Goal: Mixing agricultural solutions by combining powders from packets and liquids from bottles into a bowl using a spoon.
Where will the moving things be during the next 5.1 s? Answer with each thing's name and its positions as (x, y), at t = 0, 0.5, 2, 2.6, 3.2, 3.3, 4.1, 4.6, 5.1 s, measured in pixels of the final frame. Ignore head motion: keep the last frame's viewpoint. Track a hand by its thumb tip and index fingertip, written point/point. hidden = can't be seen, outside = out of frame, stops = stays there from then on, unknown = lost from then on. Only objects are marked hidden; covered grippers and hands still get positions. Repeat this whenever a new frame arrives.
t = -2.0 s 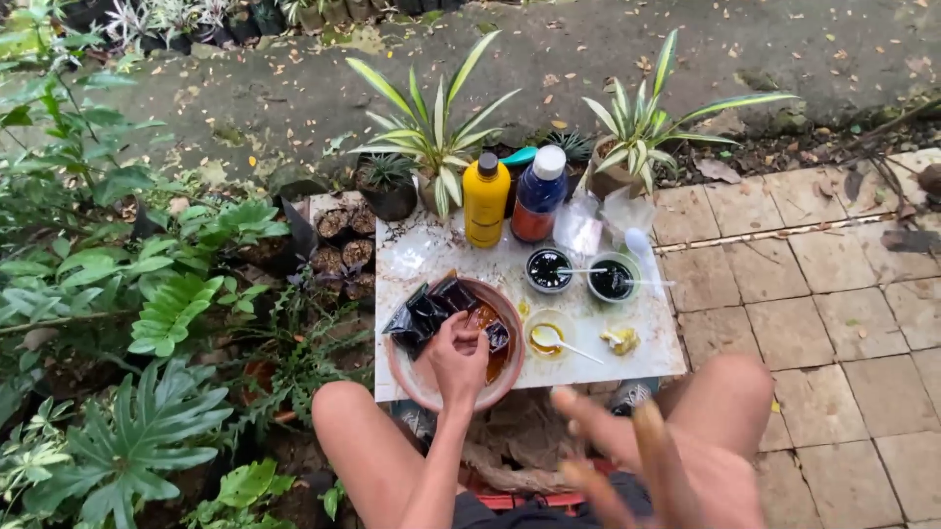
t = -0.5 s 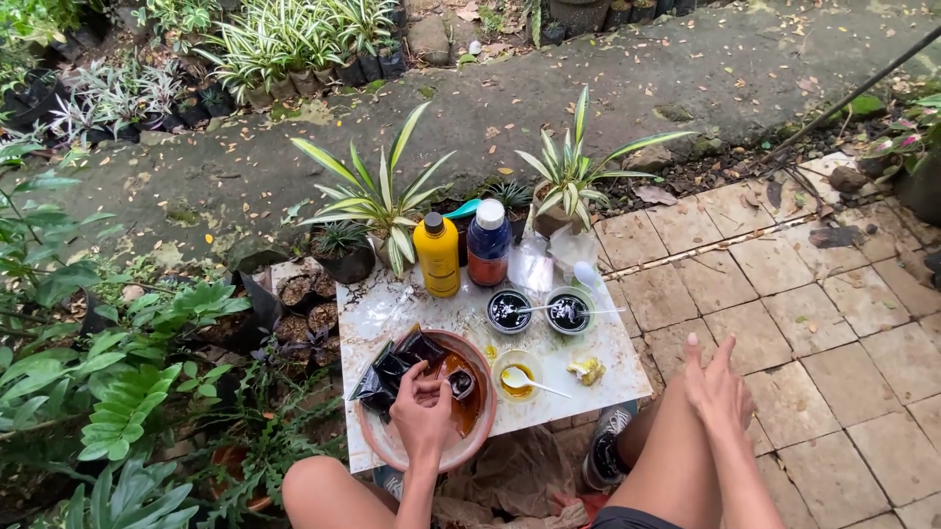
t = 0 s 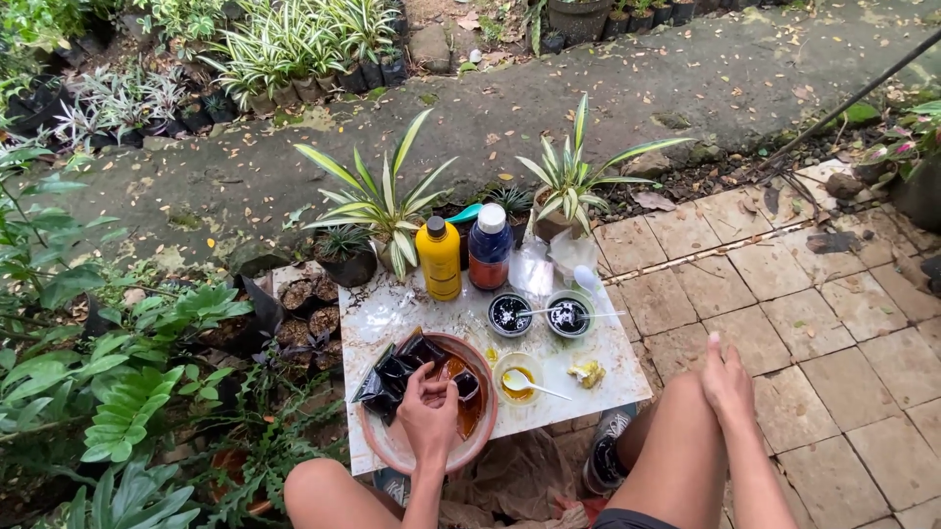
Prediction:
white plastic spoon with yellow stains: (534, 386) (534, 386) (534, 386) (534, 386) (535, 373) (532, 370) (538, 372) (532, 358) (496, 365)
right hand: (716, 334)/(732, 347) (709, 347)/(735, 342) (709, 352)/(733, 347) (593, 380)/(617, 369) (541, 370)/(550, 365) (540, 367)/(545, 362) (547, 362)/(548, 363) (548, 348)/(549, 351) (508, 367)/(503, 361)

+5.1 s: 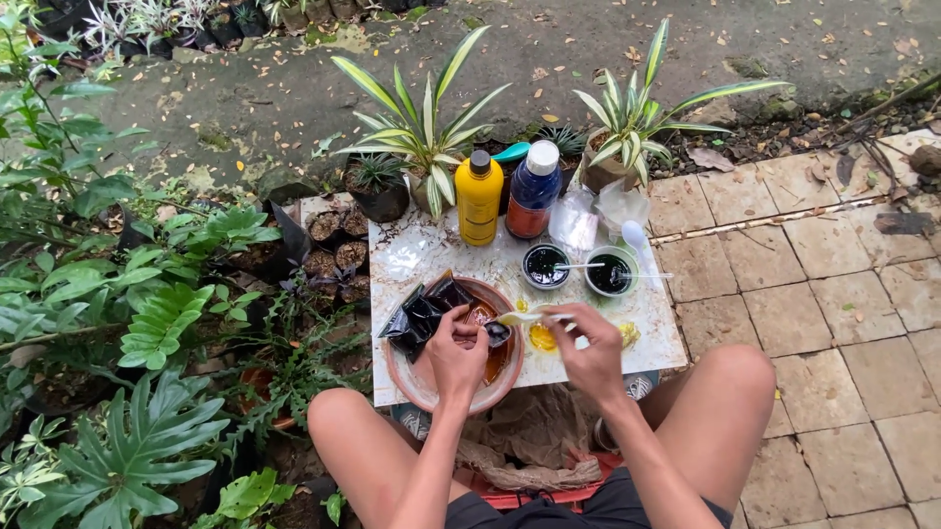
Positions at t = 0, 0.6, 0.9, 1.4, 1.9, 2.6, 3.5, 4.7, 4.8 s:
white plastic spoon with yellow stains: (532, 316) (570, 315) (566, 316) (567, 306) (524, 314) (578, 330) (556, 314) (567, 326) (565, 328)
right hand: (544, 319)/(539, 313) (574, 305)/(574, 306) (570, 309)/(573, 307) (584, 295)/(584, 294) (530, 316)/(527, 311) (589, 328)/(589, 325) (569, 312)/(574, 307) (582, 327)/(583, 323) (581, 327)/(584, 324)

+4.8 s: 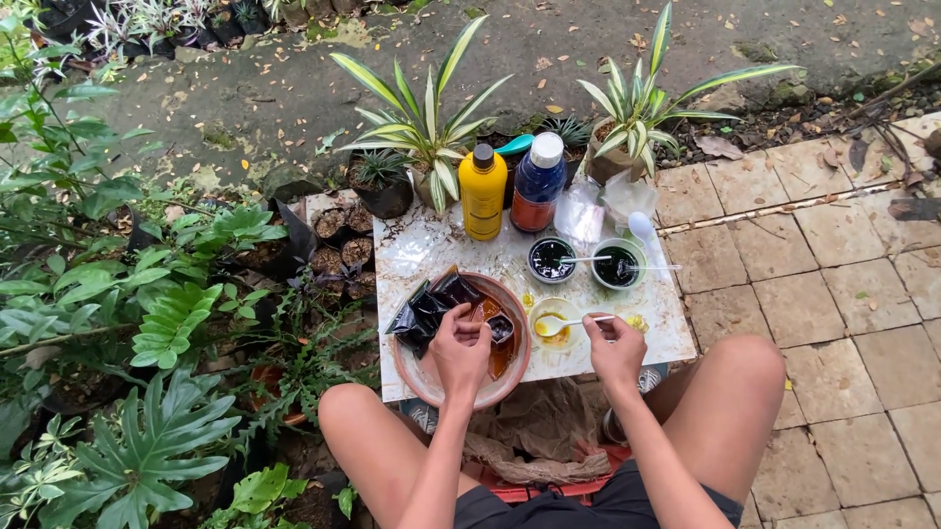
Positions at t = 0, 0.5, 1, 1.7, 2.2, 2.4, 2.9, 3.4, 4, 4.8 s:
white plastic spoon with yellow stains: (572, 322) (573, 311) (541, 315) (580, 321) (575, 323) (579, 316) (533, 315) (574, 308) (572, 323) (569, 304)
right hand: (588, 321)/(591, 318) (592, 309)/(595, 306) (550, 320)/(550, 316) (591, 319)/(593, 313) (593, 318)/(594, 315) (598, 313)/(600, 308) (540, 314)/(538, 309) (589, 307)/(590, 304) (578, 325)/(583, 318) (572, 306)/(579, 298)

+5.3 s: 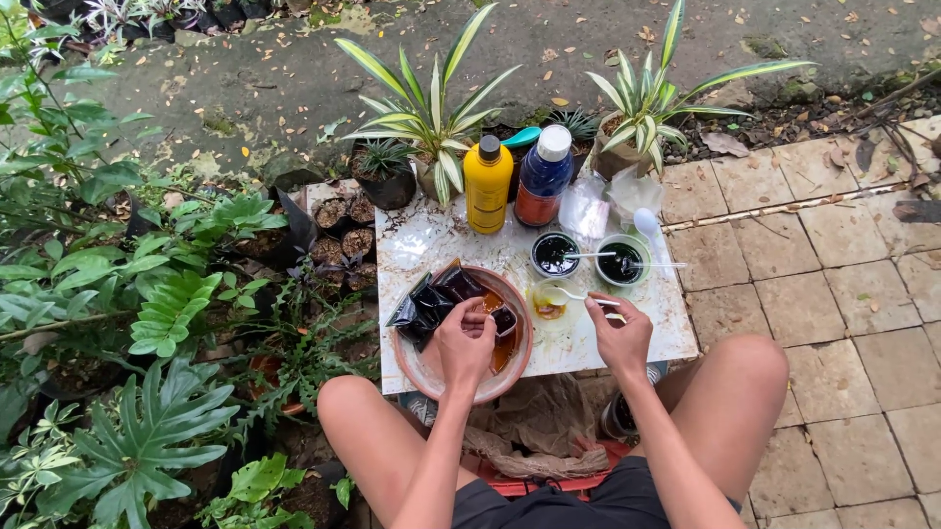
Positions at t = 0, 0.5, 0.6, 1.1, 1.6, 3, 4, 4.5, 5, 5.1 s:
white plastic spoon with yellow stains: (579, 298) (584, 306) (584, 307) (578, 309) (578, 303) (580, 309) (580, 306) (551, 307) (542, 311) (567, 304)
right hand: (587, 301)/(590, 294) (597, 308)/(597, 302) (597, 308)/(597, 302) (596, 312)/(596, 307) (599, 305)/(598, 301) (592, 309)/(591, 304) (600, 308)/(600, 305) (572, 308)/(570, 304) (557, 315)/(551, 308) (585, 309)/(578, 303)

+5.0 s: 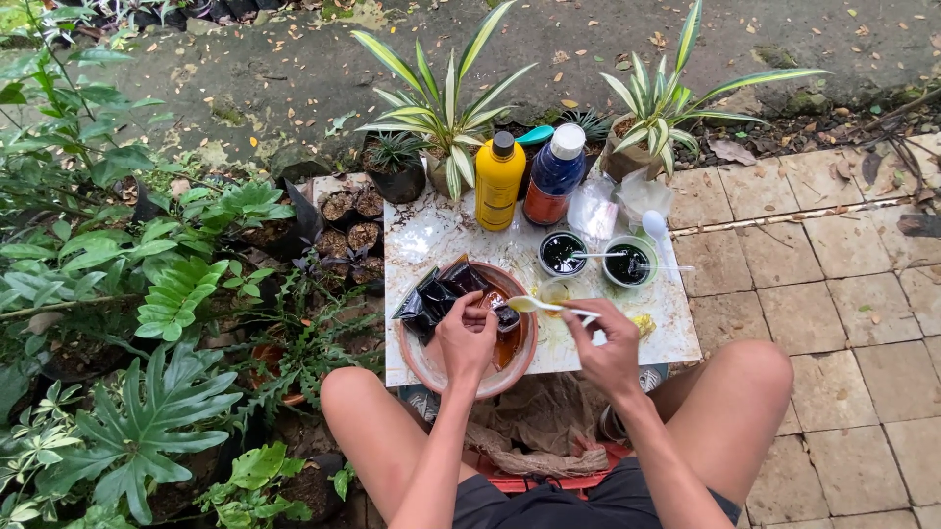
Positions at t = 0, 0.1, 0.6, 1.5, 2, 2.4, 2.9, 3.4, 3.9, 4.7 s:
white plastic spoon with yellow stains: (550, 307) (575, 301) (592, 310) (581, 313) (586, 305) (551, 306) (587, 299) (585, 301) (582, 306) (560, 302)
right hand: (565, 312)/(559, 305) (593, 307)/(587, 301) (607, 310)/(608, 306) (599, 315)/(599, 310) (608, 308)/(608, 305) (564, 309)/(562, 303) (607, 302)/(602, 297) (600, 301)/(599, 294) (600, 306)/(599, 302) (580, 301)/(580, 295)

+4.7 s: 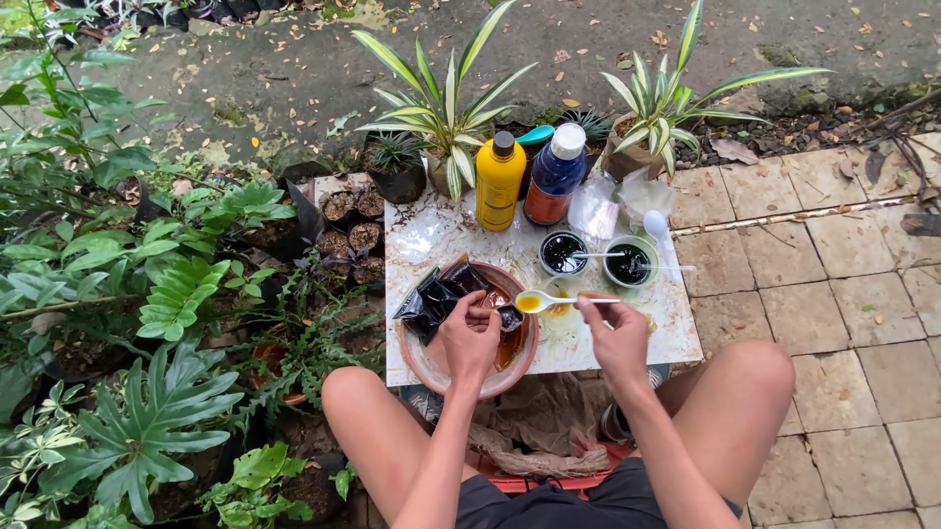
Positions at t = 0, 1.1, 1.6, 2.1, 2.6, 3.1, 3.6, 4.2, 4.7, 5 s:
white plastic spoon with yellow stains: (560, 301) (584, 291) (596, 298) (592, 298) (571, 295) (589, 290) (589, 292) (591, 305) stops
right hand: (580, 301)/(580, 295) (591, 291)/(586, 287) (605, 297)/(606, 290) (615, 298)/(614, 296) (592, 297)/(591, 291) (604, 294)/(601, 288) (588, 292)/(584, 289) (602, 301)/(602, 297) (594, 298)/(596, 292) (594, 303)/(599, 298)

